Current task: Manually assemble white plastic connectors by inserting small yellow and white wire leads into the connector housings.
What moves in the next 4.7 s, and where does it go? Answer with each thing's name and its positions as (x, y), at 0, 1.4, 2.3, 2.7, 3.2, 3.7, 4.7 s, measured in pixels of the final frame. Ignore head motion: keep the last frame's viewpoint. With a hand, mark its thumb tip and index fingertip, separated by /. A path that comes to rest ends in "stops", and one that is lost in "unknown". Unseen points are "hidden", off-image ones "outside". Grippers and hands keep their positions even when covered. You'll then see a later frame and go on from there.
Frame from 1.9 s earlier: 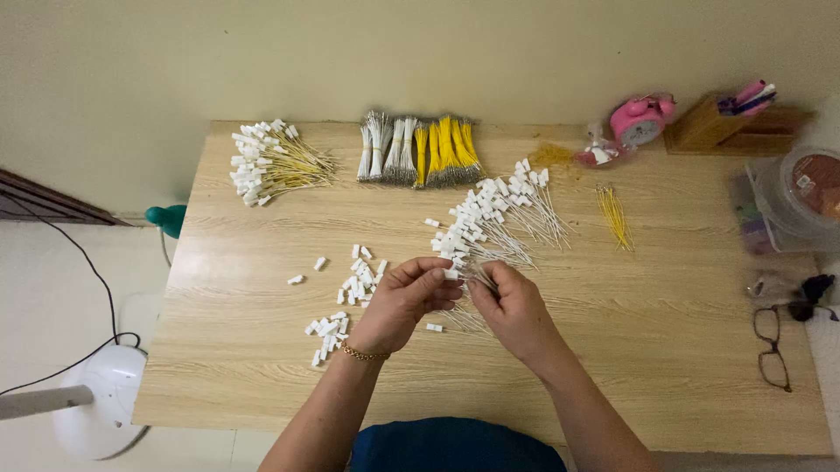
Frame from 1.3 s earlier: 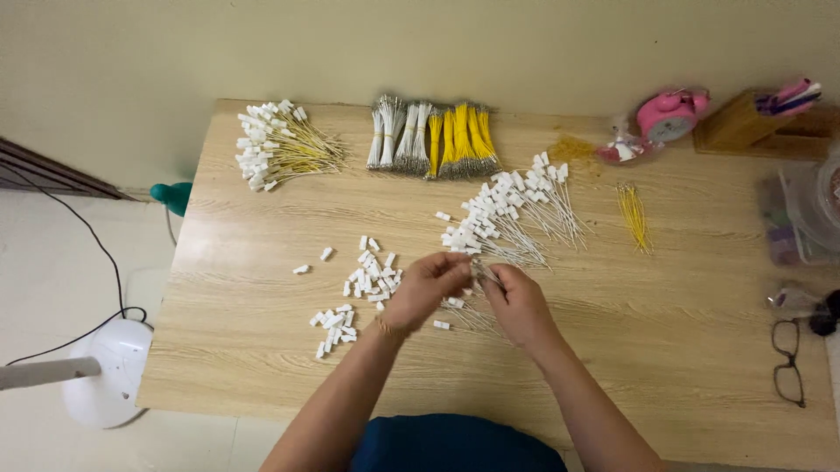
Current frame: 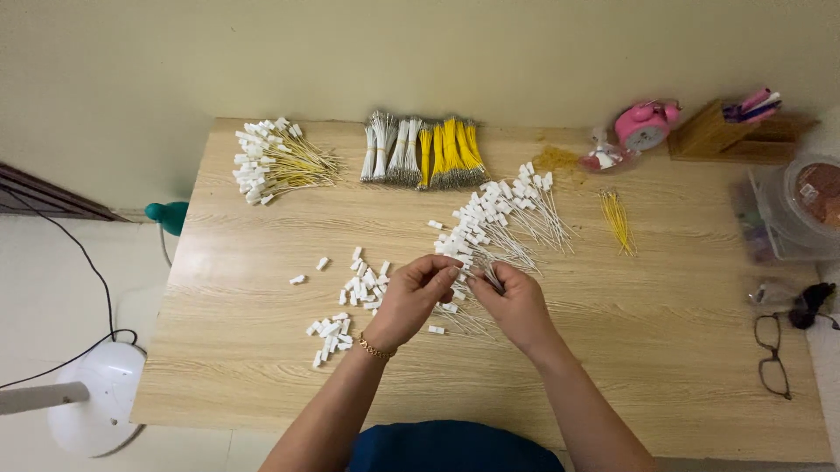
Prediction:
left hand: (454, 271)/(458, 264) (449, 267)/(453, 264) (448, 265)/(449, 266) (455, 268)/(454, 270) (457, 272)/(450, 267) (386, 278)/(373, 275) (406, 260)/(402, 258)
right hand: (473, 287)/(474, 288) (481, 284)/(478, 291) (479, 285)/(477, 285) (474, 280)/(474, 285) (494, 267)/(494, 278) (491, 273)/(492, 279) (479, 295)/(481, 287)

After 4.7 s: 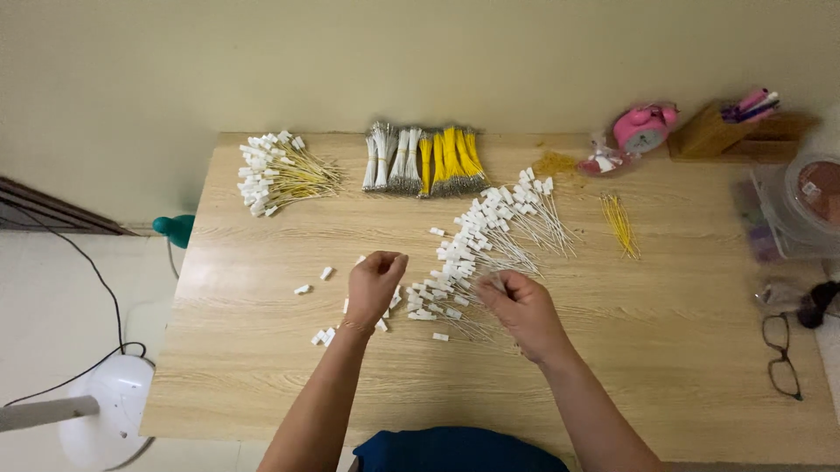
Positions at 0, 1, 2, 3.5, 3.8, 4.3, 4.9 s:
bunch of white wire leads: (496, 282) (490, 280) (481, 286) (486, 268) (486, 271) (479, 286) (487, 284)
white plastic connector: (398, 260) (438, 271) (443, 277) hidden hidden hidden hidden
white plastic connector: (358, 255) (358, 255) (358, 255) (354, 268) (393, 253) (448, 286) (453, 288)
left hand: (407, 261)/(402, 260) (421, 269)/(434, 270) (427, 272)/(435, 272) (360, 275)/(352, 271) (397, 263)/(395, 251) (450, 287)/(450, 286) (451, 292)/(453, 293)
right hand: (477, 293)/(480, 285) (462, 287)/(465, 277) (462, 289)/(462, 280) (481, 270)/(474, 274) (475, 276)/(474, 277) (462, 299)/(465, 291) (468, 295)/(468, 285)

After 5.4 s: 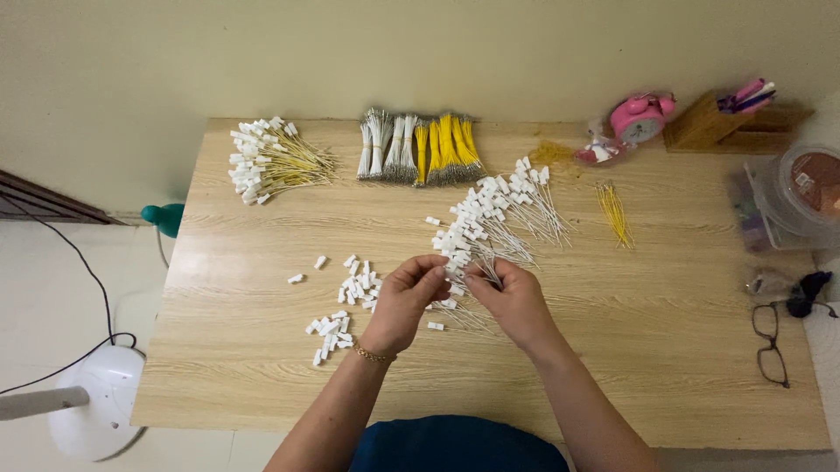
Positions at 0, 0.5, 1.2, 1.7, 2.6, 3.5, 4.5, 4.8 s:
bunch of white wire leads: (488, 271) (481, 279) (474, 281) (468, 277) (484, 256) (483, 275) stops
white plastic connector: (449, 270) (450, 276) (449, 277) hidden hidden (471, 345) stops
white plastic connector: (320, 262) (320, 262) (320, 262) (320, 262) (383, 239) (451, 273) stops
left hand: (443, 270)/(446, 262) (436, 266)/(445, 268) (440, 265)/(439, 275) (436, 258)/(433, 257) (389, 247)/(388, 233) (444, 269)/(448, 264) (428, 260)/(437, 255) (433, 264)/(439, 262)
right hand: (468, 285)/(468, 276) (464, 289)/(466, 280) (464, 288)/(467, 286) (460, 282)/(458, 277) (477, 258)/(475, 256) (466, 285)/(465, 276) stops

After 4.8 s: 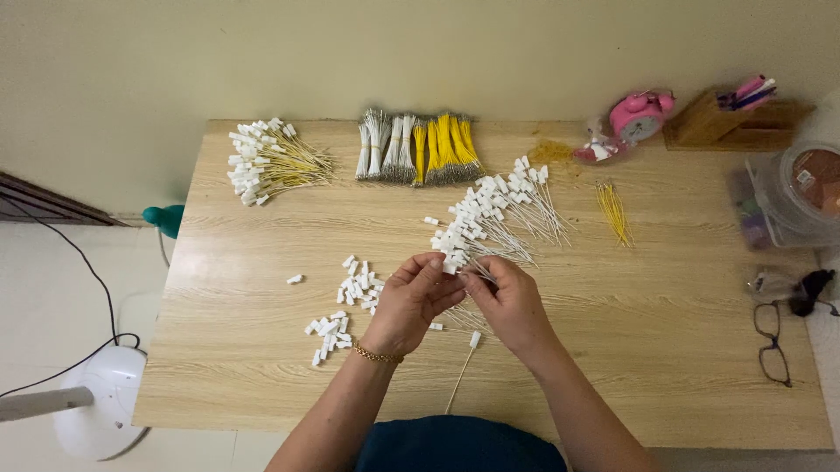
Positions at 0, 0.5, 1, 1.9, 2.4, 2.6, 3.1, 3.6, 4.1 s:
bunch of white wire leads: (480, 271) (479, 273) (514, 258) (489, 274) (485, 282) (490, 281) (487, 287) (492, 288) (483, 284)
white plastic connector: (294, 278) (294, 278) (294, 278) (329, 263) (447, 276) (440, 276) (446, 279) (450, 284) (455, 284)
left hand: (433, 262)/(440, 259) (445, 264)/(445, 265) (442, 272)/(436, 267) (336, 267)/(326, 257) (442, 275)/(442, 260) (434, 273)/(433, 254) (443, 281)/(447, 262) (441, 280)/(446, 272) (443, 282)/(449, 276)
right hand: (468, 277)/(465, 277) (467, 281)/(467, 281) (516, 258)/(511, 260) (471, 283)/(474, 283) (464, 288)/(465, 282) (470, 292)/(472, 283) (467, 294)/(468, 285) (473, 297)/(475, 290) (477, 294)/(473, 286)

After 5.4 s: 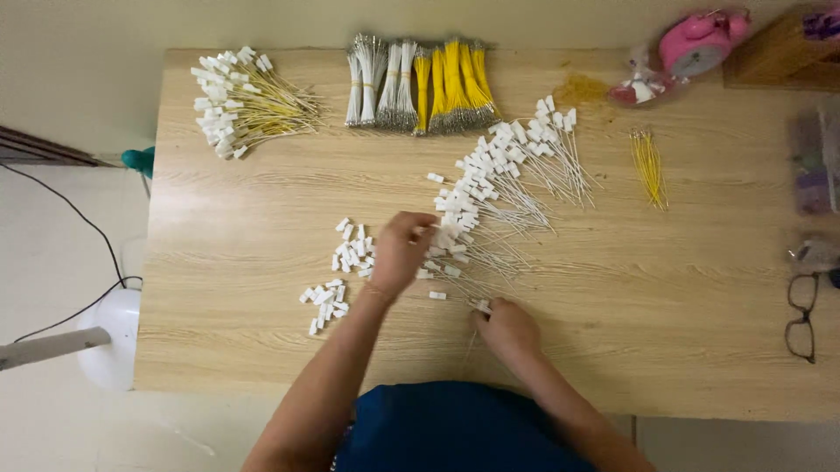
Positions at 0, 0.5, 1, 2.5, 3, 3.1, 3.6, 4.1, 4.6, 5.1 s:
bunch of white wire leads: (486, 312) (482, 243) (492, 240) (495, 265) (494, 273) (494, 273) (487, 268) (477, 258) (470, 246) (491, 227)
white plastic connector: hidden hidden (402, 220) (447, 255) (445, 258) (447, 258) (457, 259) (458, 255) hidden hidden
left hand: (434, 231)/(436, 220) (399, 243)/(389, 239) (402, 229)/(401, 220) (430, 250)/(443, 245) (429, 251)/(443, 246) (429, 251)/(445, 246) (437, 255)/(451, 250) (445, 249)/(454, 246) (373, 229)/(363, 220) (367, 232)/(362, 230)
right hand: (471, 315)/(491, 321) (473, 251)/(491, 250) (478, 252)/(476, 249) (471, 280)/(474, 280) (480, 279)/(474, 289) (476, 280)/(474, 289) (474, 276)/(470, 281) (469, 269)/(469, 269) (468, 255)/(469, 255) (482, 234)/(483, 224)

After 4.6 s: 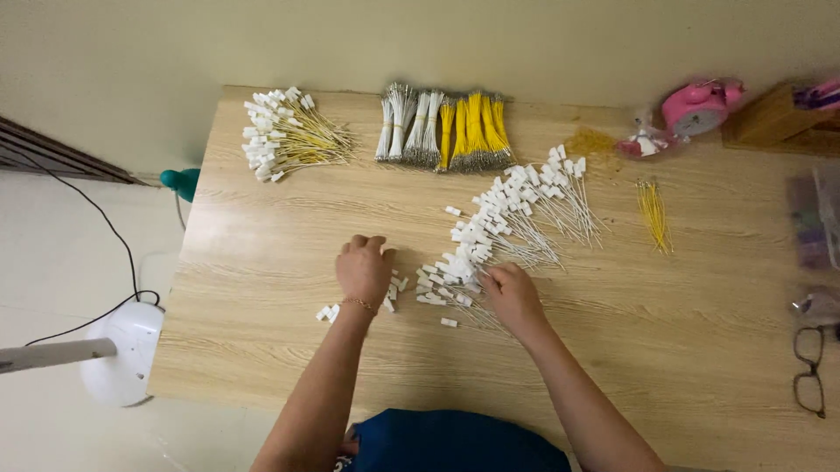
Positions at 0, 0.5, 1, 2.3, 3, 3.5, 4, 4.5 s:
bunch of white wire leads: (486, 273) (510, 254) (516, 272) (508, 287) (498, 274) (487, 270) (504, 260) (512, 268)
white plastic connector: (367, 248) (367, 248) (367, 248) (367, 248) (367, 248) (367, 248) (363, 250) (387, 229)
left hand: (392, 252)/(383, 242) (386, 254)/(381, 252) (467, 271)/(467, 257) (475, 280)/(474, 262) (474, 271)/(473, 259) (460, 262)/(452, 235) (361, 265)/(369, 245) (390, 238)/(393, 222)
right hand: (484, 281)/(484, 282) (502, 260)/(503, 251) (496, 278)/(496, 266) (495, 291)/(494, 288) (488, 282)/(485, 280) (481, 274)/(480, 270) (499, 264)/(498, 258) (506, 272)/(498, 276)

